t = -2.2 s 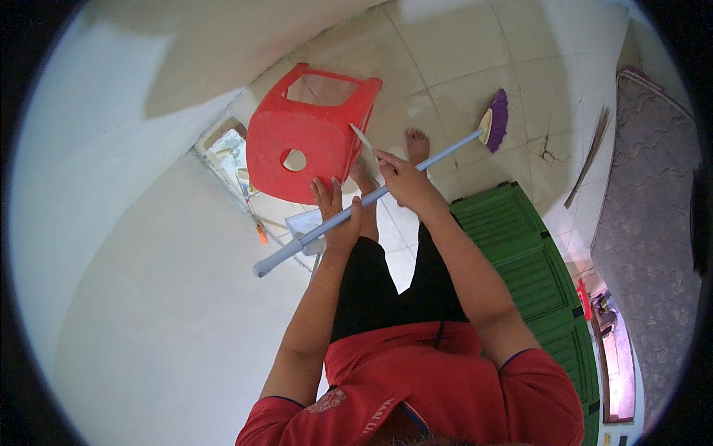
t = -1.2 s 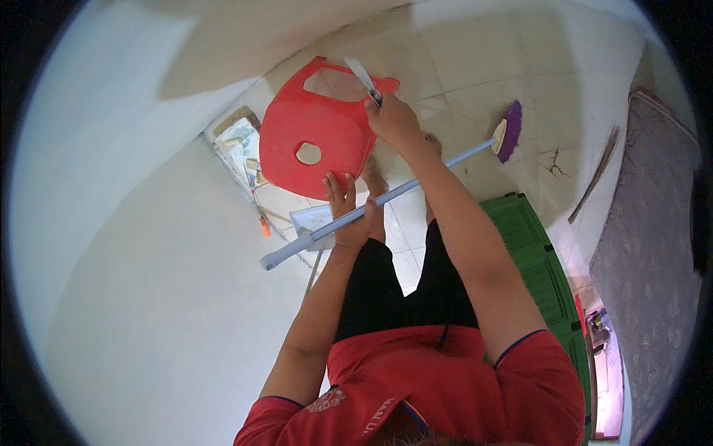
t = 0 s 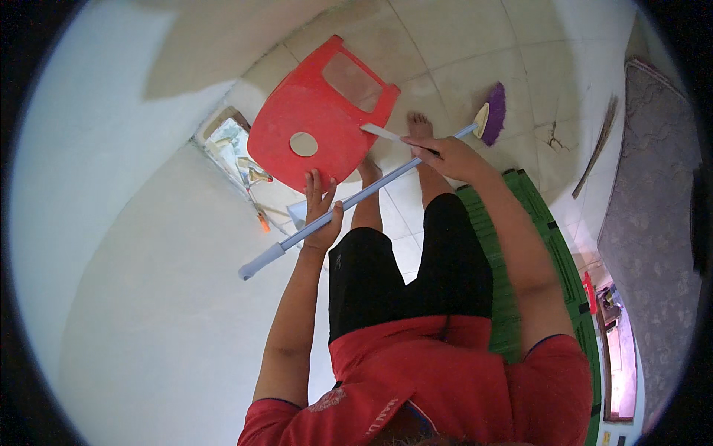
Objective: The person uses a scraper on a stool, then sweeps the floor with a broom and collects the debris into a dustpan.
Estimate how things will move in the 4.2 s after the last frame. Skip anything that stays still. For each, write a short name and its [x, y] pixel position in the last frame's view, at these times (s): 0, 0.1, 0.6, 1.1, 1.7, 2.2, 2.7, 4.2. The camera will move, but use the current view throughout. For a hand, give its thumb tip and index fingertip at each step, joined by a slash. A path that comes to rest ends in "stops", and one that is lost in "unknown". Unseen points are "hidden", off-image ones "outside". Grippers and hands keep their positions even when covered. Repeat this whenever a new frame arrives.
red plastic stool: [317, 120] [317, 121] [315, 123] [301, 124] [292, 103] stops
metal scraper with black handle: [397, 137] [397, 141] [315, 71] [371, 139] [277, 151] [249, 160] [262, 206] hidden
purple broom with light blue handle: [384, 181] [383, 182] [381, 190] [359, 192] [376, 186] [386, 197] [437, 227] [574, 193]
left hand: [338, 203]/[336, 179] [338, 203]/[335, 179] [345, 203]/[341, 196] [314, 209]/[295, 194] [317, 206]/[305, 188] [328, 216]/[332, 209] [423, 276]/[420, 251] [584, 13]/[561, 7]
right hand: [413, 151]/[404, 136] [414, 152]/[404, 137] [330, 88]/[344, 84] [364, 145]/[364, 151] [314, 167]/[324, 154] [291, 170]/[285, 144] [433, 204]/[436, 201] [551, 224]/[554, 221]

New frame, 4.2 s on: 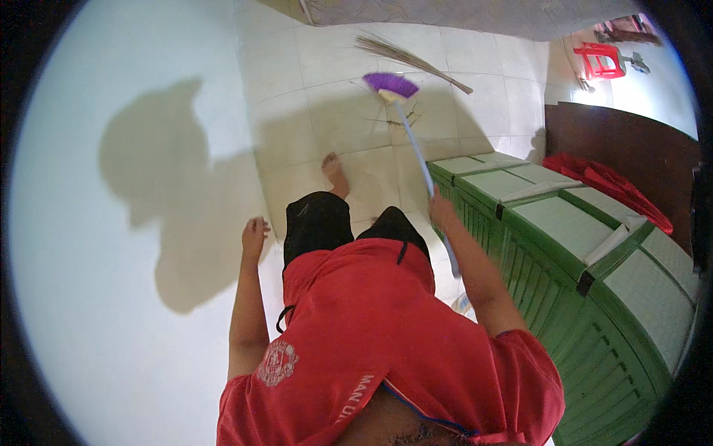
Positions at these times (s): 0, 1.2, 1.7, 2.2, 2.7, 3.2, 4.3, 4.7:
purple broom with light blue handle: [420, 162] [451, 188] [412, 247] [438, 171] [439, 146] [314, 103] [250, 12] outside
left hand: [264, 215]/[268, 219] [291, 228]/[290, 230] [288, 277]/[288, 281] [289, 259]/[289, 260] [280, 216]/[283, 221] [257, 206]/[262, 211] [276, 148]/[284, 152] [294, 151]/[306, 151]
right hand: [435, 200]/[441, 187] [455, 226]/[460, 210] [430, 264]/[426, 249] [428, 191]/[431, 179] [447, 167]/[445, 169] [323, 108]/[325, 109] [261, 3]/[263, 5] outside

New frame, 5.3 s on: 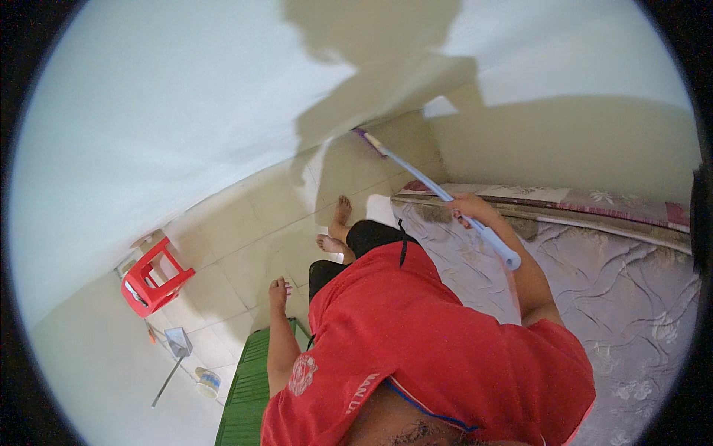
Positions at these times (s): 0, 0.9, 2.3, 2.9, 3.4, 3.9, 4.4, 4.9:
purple broom with light blue handle: [429, 184] [438, 161] [312, 199] [279, 236] [242, 268] [296, 298] [232, 281] [300, 321]
left hand: [283, 276]/[285, 280] [291, 277]/[295, 280] [325, 312]/[331, 313] [333, 320]/[339, 317] [360, 322]/[368, 319] [343, 318]/[350, 316] [378, 306]/[386, 300] [390, 300]/[395, 292]
right hand: [446, 204]/[442, 199] [438, 180]/[440, 178] [333, 199]/[343, 198] [273, 236]/[280, 238] [253, 258]/[256, 257] [290, 285]/[294, 281] [229, 263]/[226, 258] [292, 313]/[295, 309]

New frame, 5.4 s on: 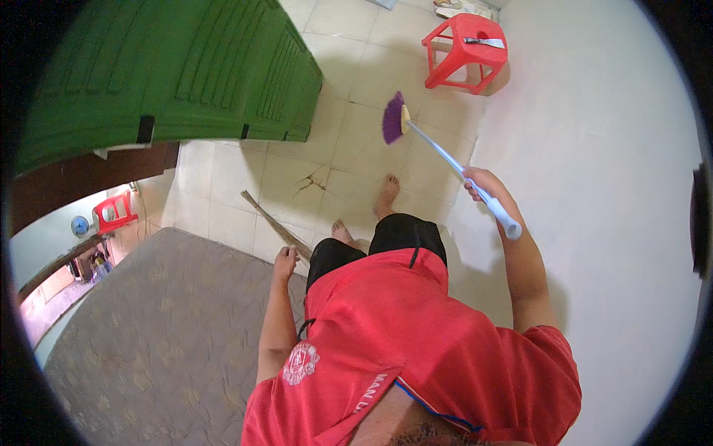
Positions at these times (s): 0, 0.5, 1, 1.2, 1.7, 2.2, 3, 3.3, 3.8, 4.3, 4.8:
red plastic stool: [466, 52] [466, 52] [466, 52] [466, 52] [466, 52] [466, 52] [463, 51] [429, 25] [366, 2] [345, 2] [350, 0]
purple broom with light blue handle: [448, 158] [451, 185] [473, 144] [443, 83] [428, 50] [489, 88] [468, 173] [465, 173] [496, 50] [509, 32] [467, 31]
left hand: [293, 247]/[294, 252] [307, 187]/[304, 194] [346, 110]/[342, 115] [348, 89]/[344, 95] [323, 54]/[321, 62] [401, 31]/[396, 41] [429, 18]/[436, 39] outside/[399, 19] outside/[321, 12] [284, 7]/[297, 20] outside
right hand: [460, 173]/[456, 170] [471, 208]/[464, 201] [505, 196]/[499, 183] [477, 124]/[468, 115] [445, 63]/[444, 67] [523, 120]/[514, 124] [480, 197]/[471, 203] [468, 181]/[464, 187] [501, 54]/[496, 60] [515, 35]/[521, 46] [476, 43]/[484, 47]

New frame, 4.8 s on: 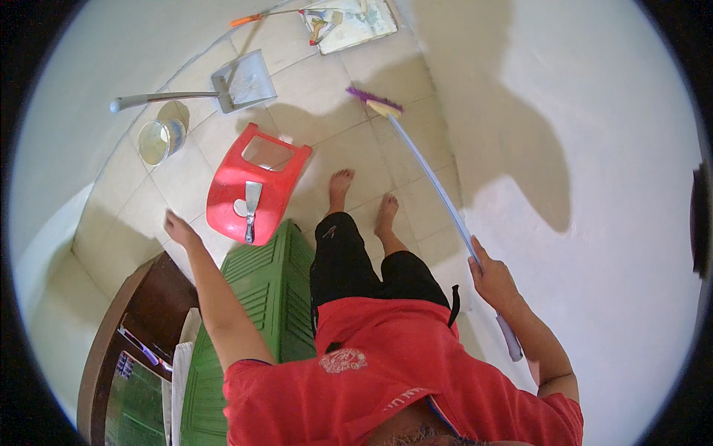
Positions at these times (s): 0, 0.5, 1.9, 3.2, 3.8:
purple broom with light blue handle: [441, 194] [430, 184] [475, 187] [485, 213] [484, 266]
gray long-handled dustpan: [243, 83] [245, 81] [292, 89] [388, 96] [387, 95]
left hand: [171, 207]/[173, 212] [151, 84]/[131, 98] [168, 82]/[162, 85] [483, 98]/[475, 86] [476, 94]/[466, 81]
right hand: [471, 261]/[475, 235] [476, 250]/[471, 227] [478, 235]/[483, 217] [487, 242]/[483, 231] [475, 284]/[472, 280]

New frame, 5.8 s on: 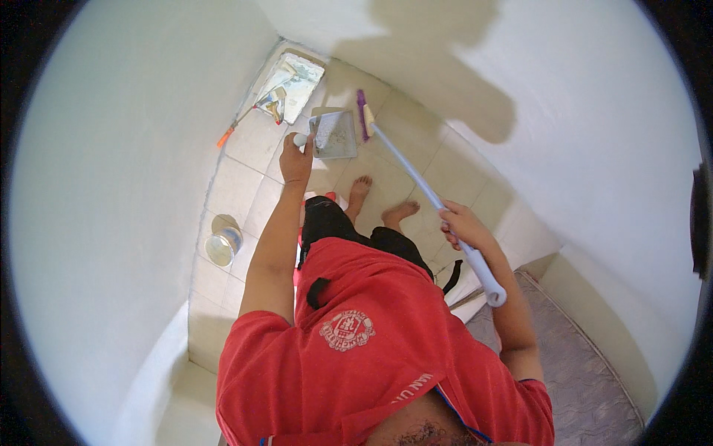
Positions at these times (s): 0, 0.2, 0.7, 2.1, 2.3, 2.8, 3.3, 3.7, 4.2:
purple broom with light blue handle: [423, 187] [432, 165] [420, 181] [393, 144] [378, 145] [395, 102] [387, 66] [387, 35] [387, 45]
gray long-handled dustpan: [332, 135] [331, 135] [314, 140] [281, 170] [287, 163] [293, 178] [330, 156] [329, 140] [334, 131]
left hand: [311, 137]/[299, 138] [302, 144]/[292, 147] [289, 153]/[280, 157] [274, 179]/[268, 186] [282, 168]/[274, 173] [302, 147]/[290, 151] [318, 133]/[307, 136] [342, 110]/[327, 110] [330, 145]/[316, 138]
right hand: [438, 212]/[434, 203] [438, 194]/[443, 175] [448, 216]/[446, 199] [426, 163]/[423, 150] [409, 153]/[405, 146] [449, 82]/[433, 81] [408, 19]/[402, 36] outside [411, 5]/[406, 7]

